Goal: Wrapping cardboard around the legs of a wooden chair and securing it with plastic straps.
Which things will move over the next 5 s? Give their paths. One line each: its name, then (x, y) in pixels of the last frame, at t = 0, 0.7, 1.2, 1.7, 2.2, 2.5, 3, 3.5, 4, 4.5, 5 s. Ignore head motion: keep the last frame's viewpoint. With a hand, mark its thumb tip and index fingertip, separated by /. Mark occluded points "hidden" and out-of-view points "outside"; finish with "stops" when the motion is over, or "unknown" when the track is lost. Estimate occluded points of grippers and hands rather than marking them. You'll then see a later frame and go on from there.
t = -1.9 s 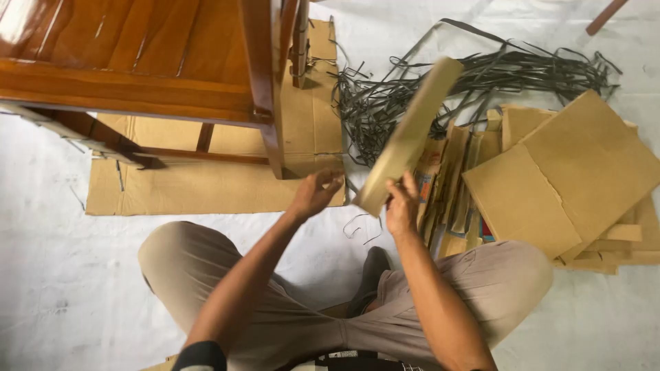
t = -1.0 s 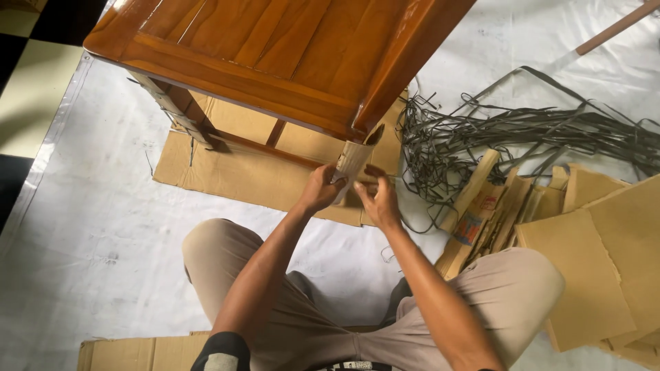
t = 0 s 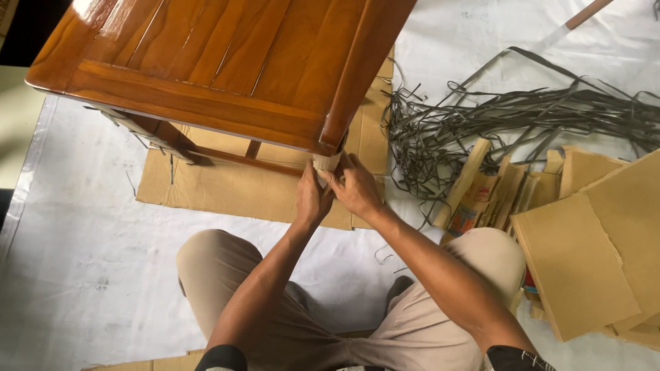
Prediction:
folded cardboard strip: (326, 169) (331, 179) (331, 172) (331, 183) (333, 182) (337, 177) (337, 177) (337, 177) (337, 177) (337, 177) (331, 178)
short black plastic strap: hidden hidden hidden hidden hidden hidden (399, 195) (395, 199) (388, 200) (370, 194) (363, 178)
left hand: (334, 181)/(320, 161) (331, 201)/(302, 170) (326, 193)/(311, 177) (321, 196)/(322, 190) (331, 226)/(325, 225) (358, 230)/(357, 220) (359, 233)/(358, 222) (382, 215)/(400, 192) (372, 203)/(372, 202) (353, 200)/(353, 198) (338, 182)/(305, 160)
right hand: (319, 174)/(333, 162) (321, 188)/(342, 165) (325, 187)/(342, 168) (325, 191)/(344, 165) (343, 203)/(355, 177) (389, 209)/(397, 198) (399, 202)/(401, 197) (400, 214)/(397, 206) (406, 201)/(407, 199) (388, 194)/(390, 195) (390, 155)/(389, 151)

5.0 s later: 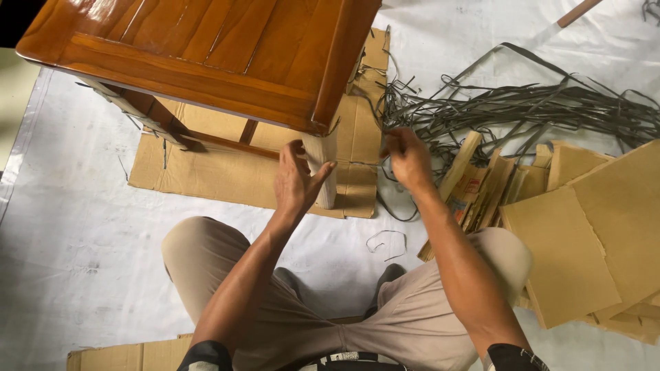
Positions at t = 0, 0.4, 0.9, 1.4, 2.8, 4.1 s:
short black plastic strap: (356, 162) (333, 142) (338, 141) (320, 152) (312, 148) (322, 152)
left hand: (330, 165)/(299, 143) (324, 157)/(301, 132) (330, 153)/(315, 148) (325, 157)/(313, 139) (303, 146)/(311, 152) (318, 152)/(320, 162)
right hand: (382, 140)/(382, 137) (330, 152)/(332, 132) (330, 148)/(331, 127) (310, 156)/(323, 136) (314, 150)/(329, 129) (336, 159)/(335, 163)

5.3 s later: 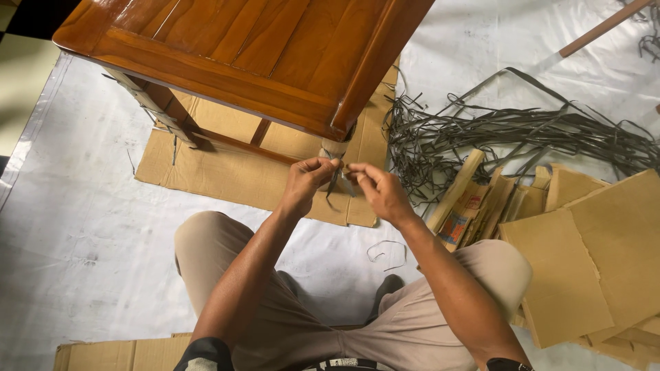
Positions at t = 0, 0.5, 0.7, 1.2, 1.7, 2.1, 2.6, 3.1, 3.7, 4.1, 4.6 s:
left hand: (337, 165)/(335, 170) (327, 169)/(326, 156) (315, 158)/(319, 154) (320, 144)/(322, 140) (324, 155)/(330, 146) (348, 160)/(336, 134) (337, 166)/(337, 137) (322, 152)/(322, 132) (324, 158)/(334, 164) (321, 165)/(333, 163) (328, 158)/(331, 159)
right hand: (360, 177)/(346, 168) (349, 173)/(348, 171) (349, 172)/(348, 173) (347, 174)/(346, 175) (344, 182)/(343, 179) (354, 173)/(349, 173) (362, 139)/(357, 143) (356, 143)/(353, 143) (349, 151)/(347, 151) (348, 163)/(345, 166) (362, 170)/(357, 167)

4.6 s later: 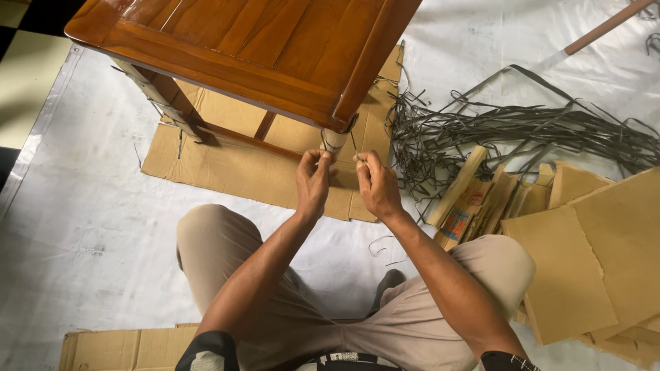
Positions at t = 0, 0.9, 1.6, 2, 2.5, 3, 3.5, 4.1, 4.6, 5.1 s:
left hand: (327, 152)/(330, 154) (343, 162)/(341, 167) (349, 171)/(345, 164) (346, 174)/(345, 176) (332, 157)/(339, 164) (341, 161)/(341, 161) (342, 170)/(338, 157) (341, 166)/(335, 169) (330, 171)/(326, 177) (332, 175)/(331, 177)
right hand: (362, 165)/(356, 161) (343, 180)/(344, 182) (352, 171)/(351, 163) (357, 169)/(342, 160) (348, 162)/(348, 164) (348, 161)/(346, 161) (349, 164)/(340, 160) (355, 157)/(353, 154) (361, 146)/(360, 147) (357, 149)/(361, 147)

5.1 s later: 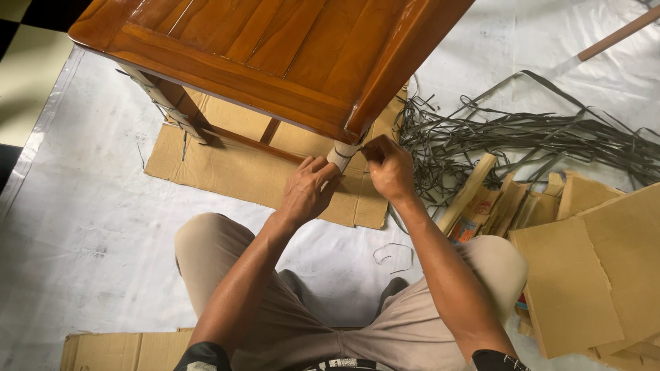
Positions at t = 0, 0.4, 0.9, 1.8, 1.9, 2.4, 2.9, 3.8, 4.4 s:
left hand: (336, 178)/(335, 180) (347, 174)/(346, 179) (349, 175)/(351, 179) (338, 156)/(350, 154) (336, 154)/(347, 155) (340, 154)/(346, 155) (339, 154)/(345, 153) (338, 155)/(340, 159) (341, 161)/(340, 156)
right hand: (362, 152)/(366, 151) (357, 159)/(354, 161) (358, 156)/(354, 154) (349, 159)/(345, 161) (350, 160)/(346, 161) (350, 160)/(345, 163) (350, 156)/(355, 157) (348, 162)/(347, 156) (345, 163)/(343, 157)

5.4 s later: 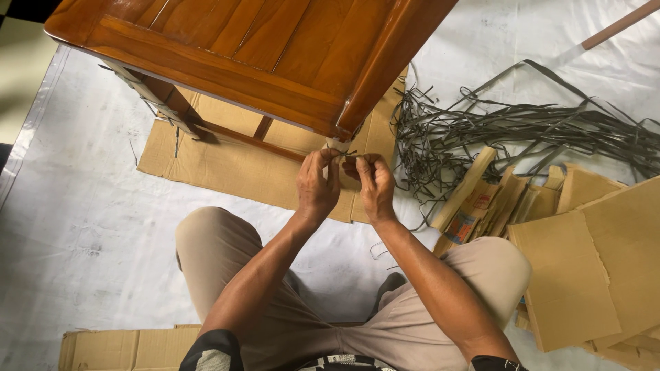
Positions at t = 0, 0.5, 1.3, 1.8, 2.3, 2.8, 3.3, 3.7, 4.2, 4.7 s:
short black plastic strap: hidden hidden hidden hidden (426, 203) (408, 184) (374, 194) (367, 209) (371, 181) (362, 156)
left hand: (334, 157)/(337, 155) (347, 163)/(337, 163) (361, 190)/(357, 188) (364, 230)/(367, 219) (364, 229)/(367, 218) (358, 228)/(360, 216) (361, 214)/(372, 194) (367, 202)/(371, 194) (347, 195)/(346, 191) (316, 156)/(320, 136)
right hand: (360, 155)/(357, 162) (350, 170)/(350, 172) (363, 196)/(363, 193) (405, 216)/(412, 211) (408, 213)/(406, 217) (404, 200)/(405, 196) (371, 198)/(369, 195) (372, 197)/(372, 187) (382, 191)/(383, 188) (357, 151)/(353, 141)

